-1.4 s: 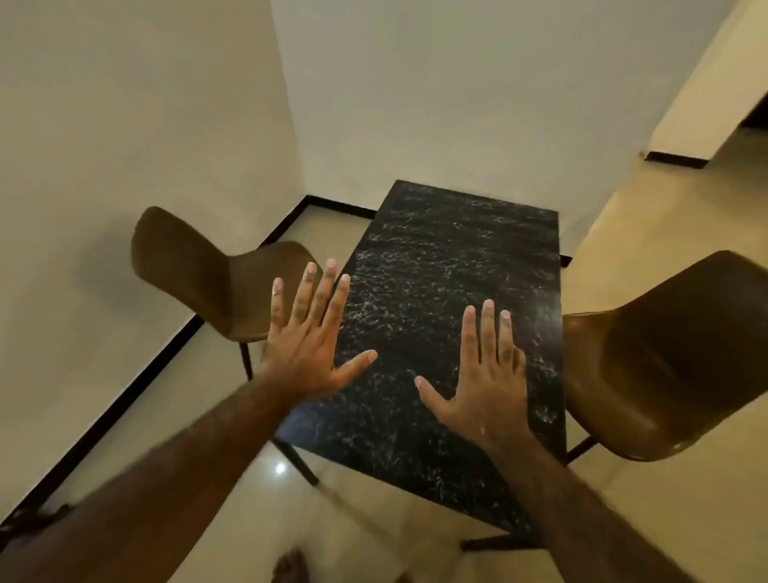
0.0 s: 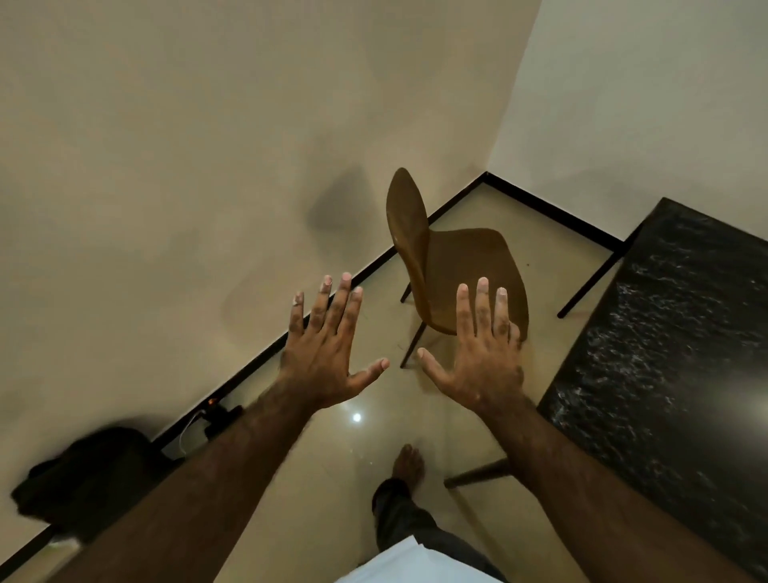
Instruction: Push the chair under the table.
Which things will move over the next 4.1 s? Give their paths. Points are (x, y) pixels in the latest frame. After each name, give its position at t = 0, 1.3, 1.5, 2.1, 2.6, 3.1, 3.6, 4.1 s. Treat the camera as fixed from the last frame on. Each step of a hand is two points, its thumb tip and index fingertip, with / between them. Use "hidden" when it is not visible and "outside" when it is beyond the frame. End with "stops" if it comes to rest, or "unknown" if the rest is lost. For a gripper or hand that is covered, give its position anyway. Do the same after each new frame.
brown chair: (438, 262) (438, 262) (438, 262) (438, 262) (429, 262) (430, 257) (470, 263) (518, 289)
left hand: (385, 358)/(353, 288) (412, 155)/(410, 115) (430, 157)/(432, 122) (442, 188)/(452, 170) (427, 201)/(425, 195) (417, 200)/(416, 195) (468, 195)/(464, 193) (543, 218)/(541, 216)
right hand: (419, 351)/(467, 286) (413, 179)/(458, 155) (427, 182)/(473, 162) (443, 214)/(484, 228) (419, 247)/(442, 274) (417, 246)/(406, 269) (453, 260)/(444, 275) (504, 291)/(490, 308)

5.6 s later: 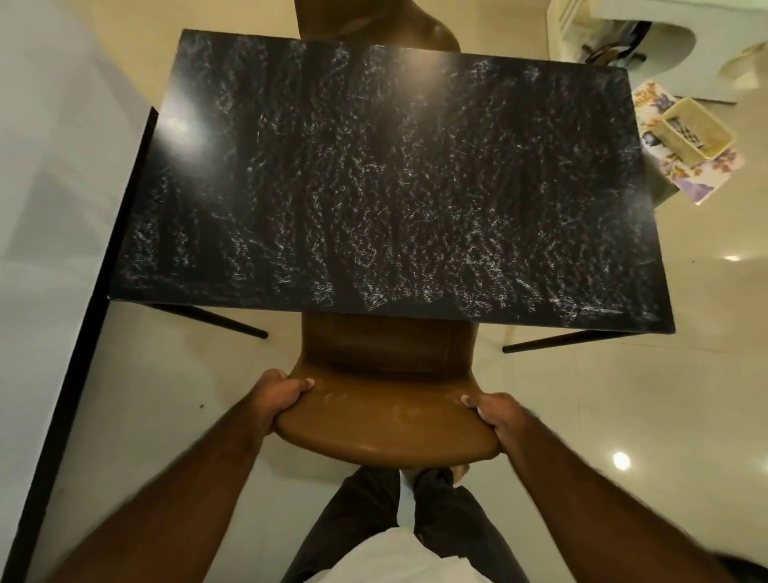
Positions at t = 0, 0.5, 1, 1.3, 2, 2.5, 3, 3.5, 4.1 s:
brown chair: (386, 391) (383, 387) (384, 389) (383, 389) (383, 395) (405, 401) stops
left hand: (313, 381)/(296, 386) (308, 380)/(290, 384) (307, 384)/(291, 391) (323, 379)/(289, 372) (340, 447)/(361, 398) (393, 467)/(364, 379) (486, 380)/(466, 275) (713, 472)/(723, 356) outside
right hand: (462, 397)/(479, 405) (456, 394)/(474, 401) (457, 392)/(474, 400) (454, 385)/(477, 381) (429, 469)/(417, 404) (400, 473)/(426, 390) (530, 370)/(617, 319) (757, 478)/outside outside

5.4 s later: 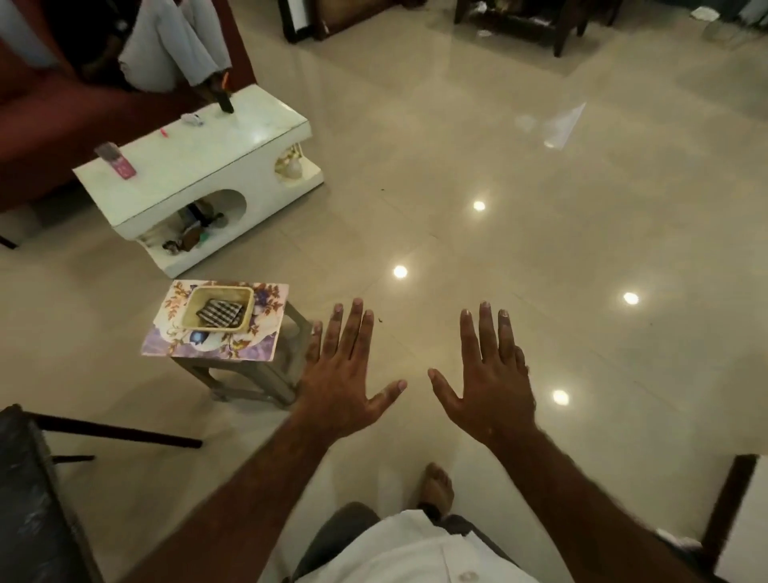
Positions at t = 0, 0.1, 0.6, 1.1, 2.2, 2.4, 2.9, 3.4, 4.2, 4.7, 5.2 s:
left hand: (402, 380)/(367, 309) (406, 345)/(368, 280) (361, 242)/(319, 201) (284, 169)/(238, 143) (167, 124)/(113, 134) (132, 129)/(76, 138) (43, 140)/outside outside outside outside outside
right hand: (431, 367)/(471, 309) (429, 337)/(464, 280) (375, 234)/(391, 185) (295, 160)/(298, 116) (169, 121)/(145, 92) (130, 117)/(102, 91) (38, 136)/outside outside outside outside outside

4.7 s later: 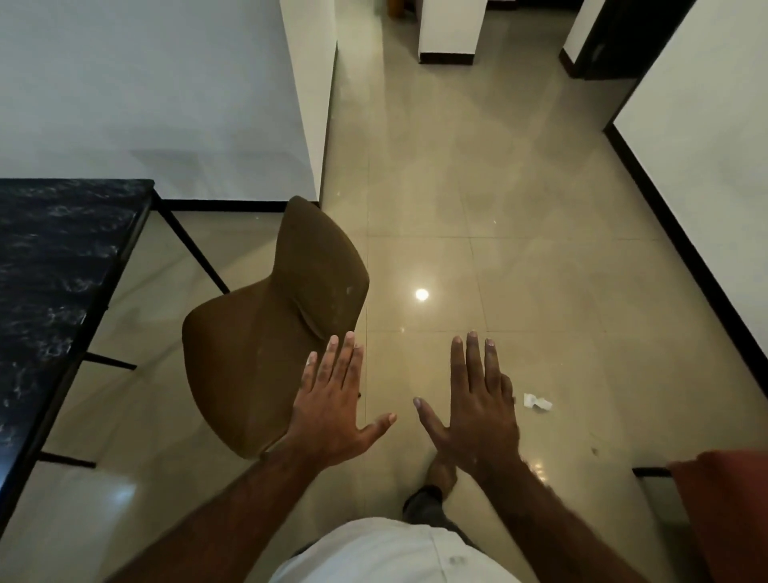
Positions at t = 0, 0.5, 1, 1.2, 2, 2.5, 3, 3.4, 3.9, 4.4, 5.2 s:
brown chair: (276, 319) (276, 319) (276, 319) (276, 319) (276, 319) (300, 311) (280, 311) (216, 329) (169, 358) (165, 368) (170, 365)
left hand: (393, 410)/(357, 344) (417, 287)/(365, 254) (371, 218)/(319, 207) (360, 222)/(307, 218) (320, 258)/(308, 304) (324, 288)/(346, 304) (318, 312)/(328, 318) (222, 349)/(231, 359) (111, 406)/(123, 415) (83, 418)/(87, 437) (94, 415)/(96, 429)
right hand: (416, 397)/(461, 339) (450, 271)/(475, 218) (381, 185)/(387, 138) (341, 181)/(334, 137) (281, 239)/(241, 228) (293, 239)/(297, 237) (277, 224)/(278, 214) (238, 235)/(243, 225) (159, 278)/(172, 270) (146, 293)/(152, 287) (148, 292)/(154, 284)

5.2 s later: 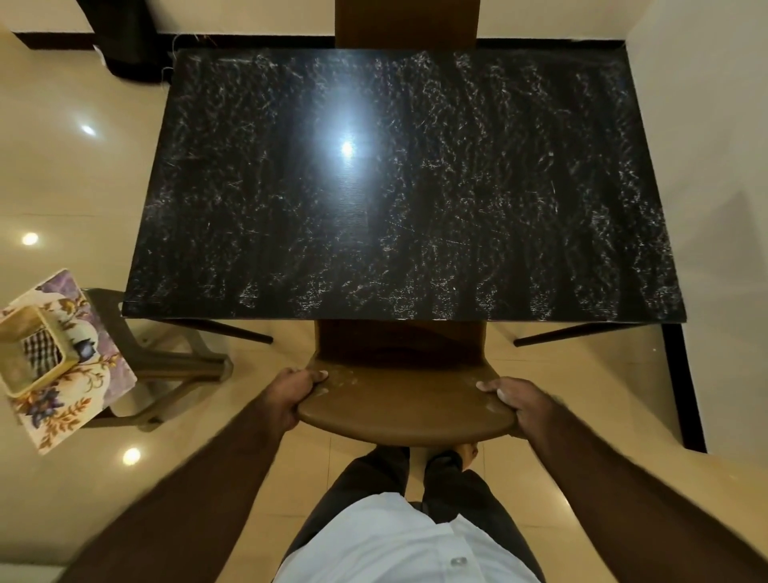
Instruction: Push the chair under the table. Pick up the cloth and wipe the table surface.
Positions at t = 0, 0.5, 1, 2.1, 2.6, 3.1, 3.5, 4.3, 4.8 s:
brown chair: (403, 380) (403, 384) (403, 381) (408, 365) (408, 307) stops
left hand: (325, 374)/(313, 378) (331, 376)/(316, 378) (373, 443)/(381, 379) (385, 446)/(380, 370) (410, 478)/(371, 402) outside/(213, 573) outside outside outside
right hand: (475, 392)/(486, 403) (480, 383)/(493, 385) (416, 465)/(432, 391) (417, 451)/(426, 381) (427, 458)/(467, 388) outside/(328, 527) outside outside outside

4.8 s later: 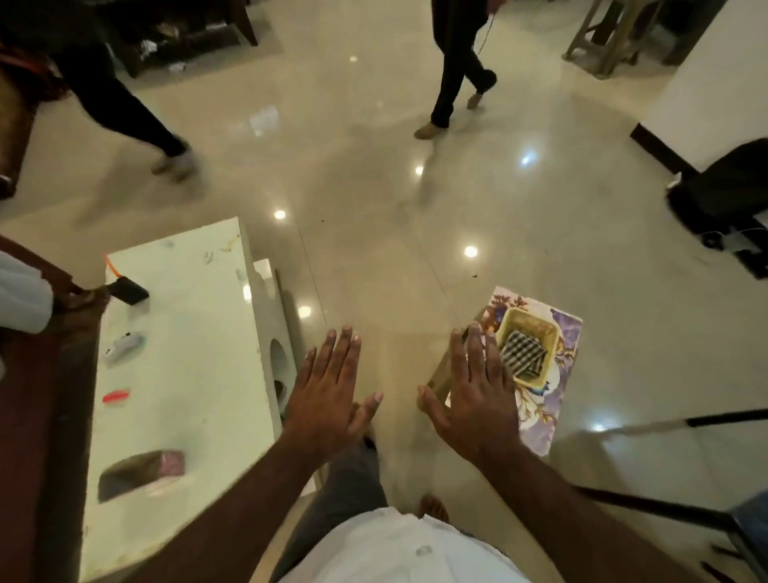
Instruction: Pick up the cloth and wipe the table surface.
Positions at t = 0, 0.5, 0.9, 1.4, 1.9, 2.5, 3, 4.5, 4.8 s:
left hand: (380, 391)/(355, 337) (364, 232)/(357, 197) (419, 174)/(420, 145) (530, 119)/(541, 94) (645, 86)/(672, 72) outside outside (684, 342)/(665, 388) (682, 345)/(663, 389)
right hand: (424, 384)/(463, 332) (414, 243)/(454, 214) (461, 197)/(502, 178) (558, 128)/(608, 117) (664, 116)/(722, 120) (767, 184)/outside outside (563, 330)/(549, 333) (546, 341)/(526, 349)

